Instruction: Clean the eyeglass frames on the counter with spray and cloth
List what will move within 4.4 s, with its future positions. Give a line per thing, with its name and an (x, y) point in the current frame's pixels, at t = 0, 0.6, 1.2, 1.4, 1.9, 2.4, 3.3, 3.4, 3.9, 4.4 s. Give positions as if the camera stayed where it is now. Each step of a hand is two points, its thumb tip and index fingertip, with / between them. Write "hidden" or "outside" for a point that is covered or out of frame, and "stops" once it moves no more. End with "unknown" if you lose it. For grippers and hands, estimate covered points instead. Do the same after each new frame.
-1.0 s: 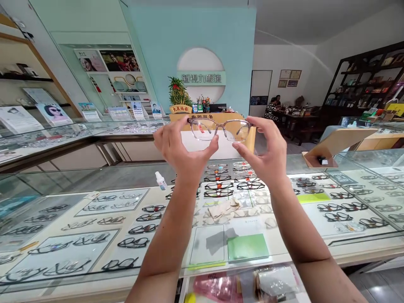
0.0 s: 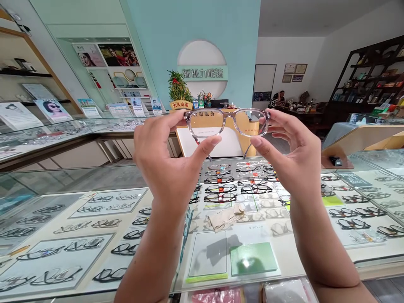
clear gray-framed eyeglasses: (228, 121) (230, 121) (229, 121) (228, 123) (228, 126) (236, 117) (229, 121) (228, 120) (230, 124) (238, 125)
left hand: (220, 136)/(194, 114) (219, 135)/(193, 109) (220, 134)/(192, 105) (220, 134)/(192, 106) (224, 141)/(197, 106) (218, 136)/(202, 113) (225, 140)/(202, 111) (225, 141)/(190, 110) (228, 142)/(188, 109) (233, 145)/(195, 113)
right hand: (251, 140)/(259, 110) (254, 141)/(257, 117) (251, 144)/(252, 123) (248, 144)/(250, 128) (246, 148)/(248, 134) (254, 136)/(272, 109) (249, 142)/(266, 109) (251, 141)/(264, 107) (272, 125)/(267, 114) (281, 120)/(273, 118)

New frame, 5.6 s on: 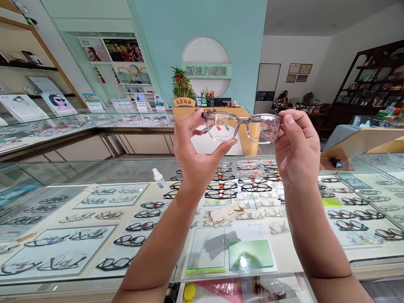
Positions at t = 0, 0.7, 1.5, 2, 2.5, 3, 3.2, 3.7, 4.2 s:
clear gray-framed eyeglasses: (242, 125) (239, 125) (238, 125) (252, 150) (255, 197) stops
black-framed eyeglasses with orange tag: hidden hidden hidden hidden hidden hidden hidden (250, 178) (248, 125)
left hand: (238, 144)/(201, 108) (230, 137)/(204, 116) (227, 127)/(240, 141) (224, 146)/(224, 152) (251, 168)/(244, 176) (256, 184)/(256, 186) (256, 189)/(256, 193) (257, 179)/(259, 182) (243, 150)/(249, 134)
right hand: (284, 119)/(275, 116) (278, 119)/(274, 127) (243, 147)/(237, 141) (249, 163)/(253, 161) (259, 200)/(259, 200) (268, 186)/(273, 193) (274, 183)/(279, 190) (277, 182)/(279, 188) (256, 141)/(259, 154)

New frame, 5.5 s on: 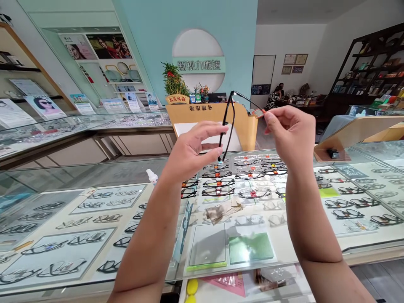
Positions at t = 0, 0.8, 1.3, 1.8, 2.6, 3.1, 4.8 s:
black-framed eyeglasses with orange tag: (229, 125) (233, 123) (210, 106) (230, 118) (233, 127) (241, 149) (239, 158)
small white spray bottle: (152, 177) (152, 177) (152, 177) (152, 177) (154, 178) (174, 162) (146, 171)
left hand: (224, 150)/(228, 130) (232, 152)/(236, 131) (223, 143)/(215, 116) (237, 155)/(217, 123) (163, 177)/(151, 175) (181, 157)/(180, 163) (151, 165)/(151, 168)
right hand: (264, 111)/(263, 120) (247, 124)/(264, 91) (251, 137)/(246, 112) (218, 136)/(221, 138) (228, 144)/(224, 144) (238, 155)/(236, 155) (242, 156)/(234, 157)

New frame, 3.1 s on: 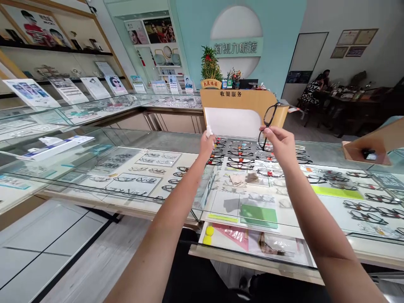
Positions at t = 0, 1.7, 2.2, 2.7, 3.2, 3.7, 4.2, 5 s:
black-framed eyeglasses with orange tag: (267, 127) (263, 137) (263, 137) (265, 136) (267, 134) (266, 135) (266, 135) (261, 138)
small white spray bottle: (209, 134) (189, 138) (181, 147) (181, 147) (188, 148) stops
beige cleaning cloth: (244, 178) (244, 178) (244, 178) (244, 178) (244, 178) (244, 178) (246, 177) (243, 154)
left hand: (214, 131)/(213, 136) (192, 135)/(191, 137) (187, 143)/(183, 144) (187, 144)/(177, 137) (233, 148)/(218, 151) (231, 176)/(228, 172) (241, 188)/(239, 183) (241, 145)/(245, 145)

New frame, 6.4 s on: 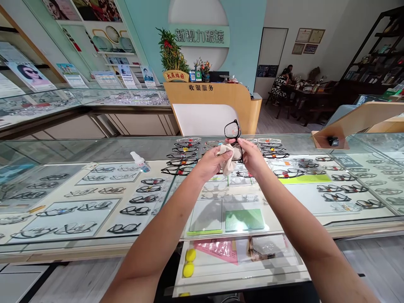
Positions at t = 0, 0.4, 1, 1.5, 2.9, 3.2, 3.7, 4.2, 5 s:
left hand: (235, 152)/(230, 152) (236, 154)/(233, 157) (236, 152)/(231, 153) (227, 142)/(235, 147) (239, 148)/(234, 143) (233, 143)/(234, 147) (228, 156)/(227, 155) (230, 167)/(232, 157) (239, 152)/(233, 144)

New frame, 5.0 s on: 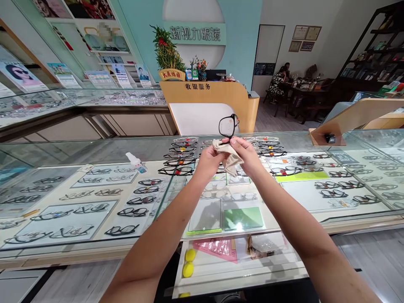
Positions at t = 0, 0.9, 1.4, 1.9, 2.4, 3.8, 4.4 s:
black-framed eyeglasses with orange tag: (229, 139) (229, 138) (226, 137) (228, 136) (232, 136) (226, 149) (224, 153)
beige cleaning cloth: (229, 157) (231, 157) (227, 157) (227, 154) (228, 153) (215, 145) (214, 146)
left hand: (236, 151)/(230, 143) (237, 155)/(228, 145) (233, 154)/(227, 146) (231, 147)/(230, 145) (230, 145)/(229, 143) (213, 137)/(216, 142) (229, 150)/(219, 146)
right hand: (230, 139)/(223, 143) (231, 138)/(225, 141) (225, 151)/(223, 140) (226, 151)/(225, 137) (234, 136)/(228, 140) (226, 149)/(225, 155) (224, 152)/(222, 159)

